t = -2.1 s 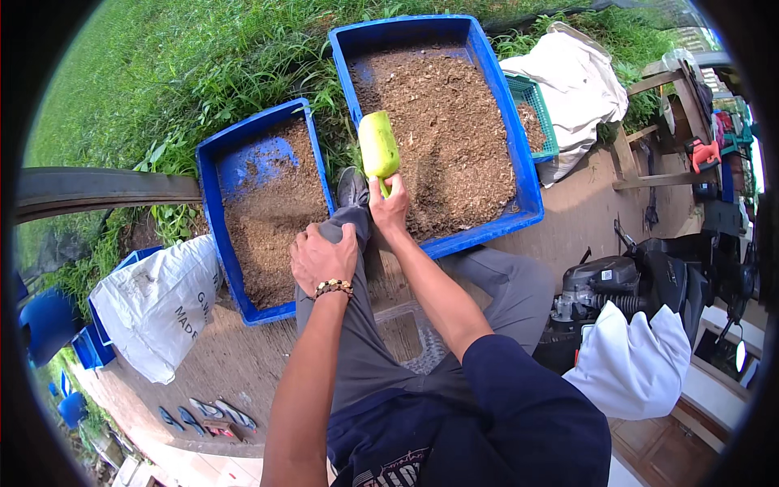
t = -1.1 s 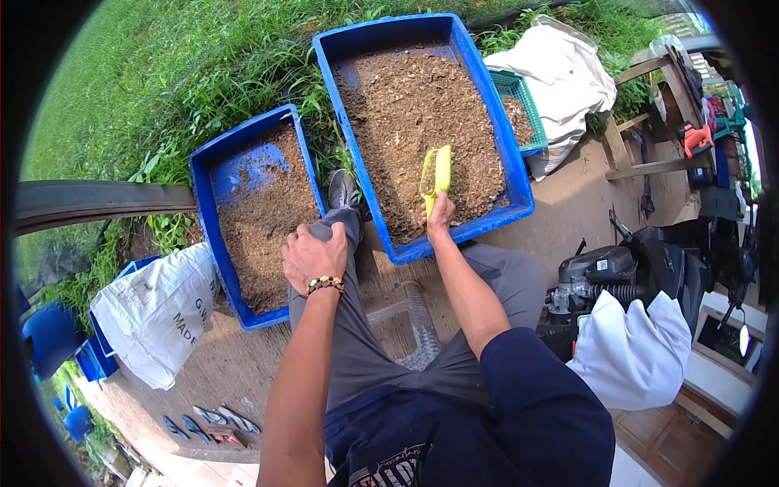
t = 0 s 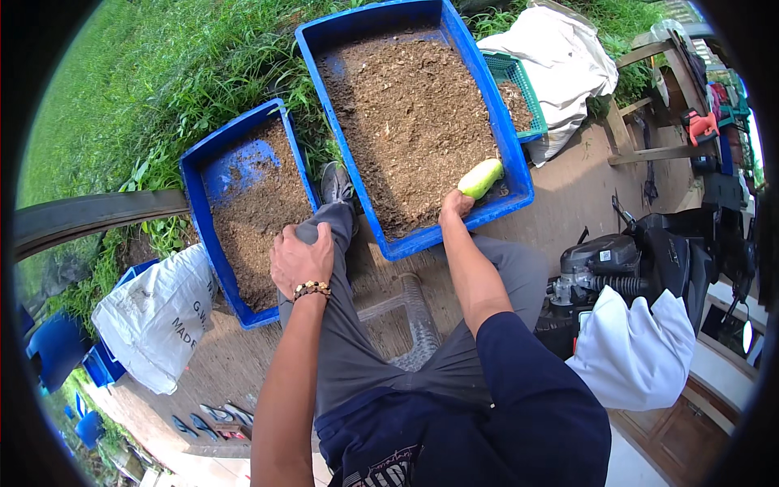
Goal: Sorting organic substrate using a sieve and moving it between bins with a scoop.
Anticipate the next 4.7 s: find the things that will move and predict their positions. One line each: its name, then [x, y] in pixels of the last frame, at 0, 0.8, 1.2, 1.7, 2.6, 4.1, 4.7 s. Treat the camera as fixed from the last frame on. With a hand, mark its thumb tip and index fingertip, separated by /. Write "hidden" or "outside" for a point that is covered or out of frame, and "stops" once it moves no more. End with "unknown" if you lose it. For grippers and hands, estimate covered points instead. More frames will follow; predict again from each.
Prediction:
yellow-green plastic scoop: [478, 180] [420, 171] [316, 169] [450, 177] [292, 179] [370, 147] [407, 142]
right hand: [459, 193]/[461, 196] [423, 192]/[408, 199] [339, 202]/[340, 198] [427, 204]/[436, 198] [327, 202]/[323, 197] [383, 169]/[386, 170] [407, 172]/[405, 177]

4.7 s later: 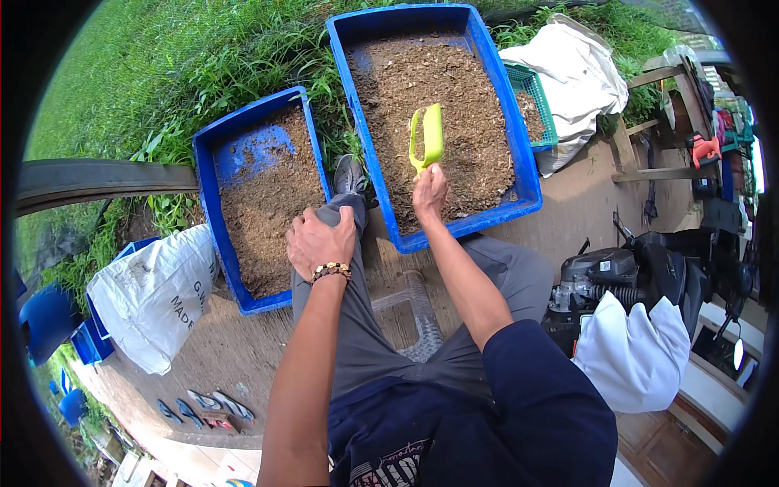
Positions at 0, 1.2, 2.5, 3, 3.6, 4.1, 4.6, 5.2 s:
yellow-green plastic scoop: [427, 140] [429, 146] [427, 141] [411, 150] [421, 159] [379, 137] [415, 125] [426, 51]
right hand: [425, 169]/[422, 174] [431, 172]/[428, 178] [423, 178]/[424, 175] [407, 188]/[410, 181] [418, 187]/[415, 185] [380, 180]/[382, 172] [419, 162]/[421, 152] [435, 82]/[438, 73]

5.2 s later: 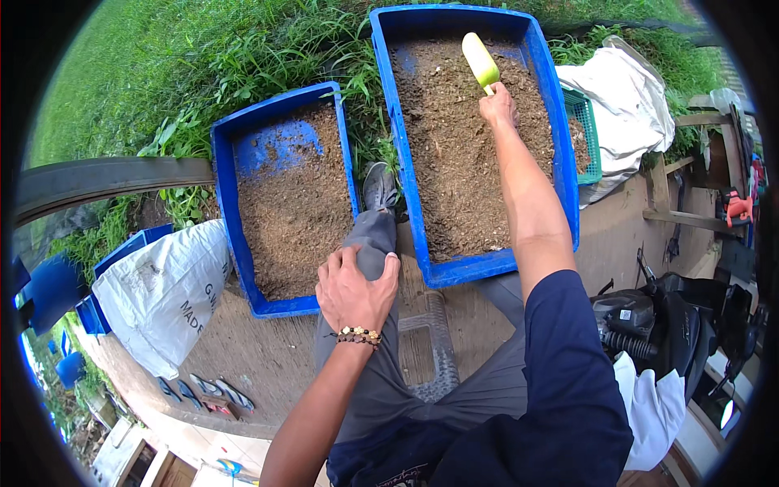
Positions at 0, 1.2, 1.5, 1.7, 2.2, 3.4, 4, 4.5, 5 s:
yellow-green plastic scoop: [481, 62] [436, 180] [447, 156] [357, 180] [421, 129] [475, 120] [420, 163] [459, 183] [351, 177]
right hand: [487, 99]/[491, 89] [450, 208]/[443, 206] [437, 201]/[439, 194] [390, 222]/[387, 211] [438, 166]/[438, 155] [479, 161]/[483, 149] [440, 201]/[439, 189] [467, 215]/[462, 211] [388, 216]/[386, 206]

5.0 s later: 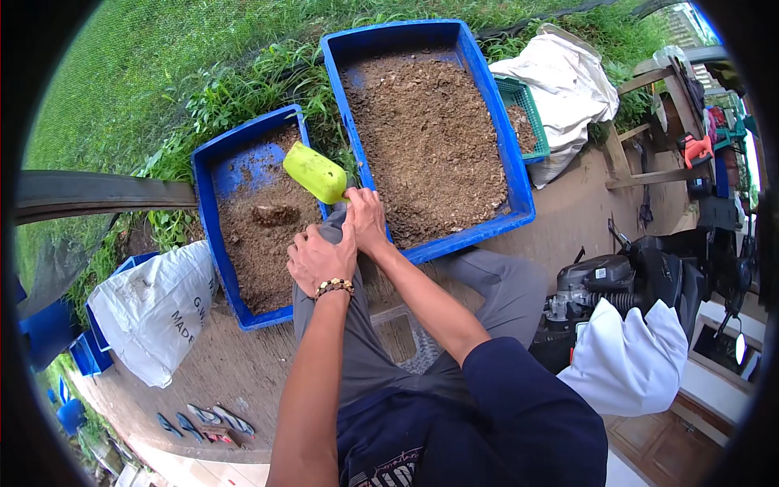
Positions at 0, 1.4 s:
yellow-green plastic scoop: [316, 174] [420, 121]
right hand: [352, 205]/[349, 196] [431, 154]/[431, 146]

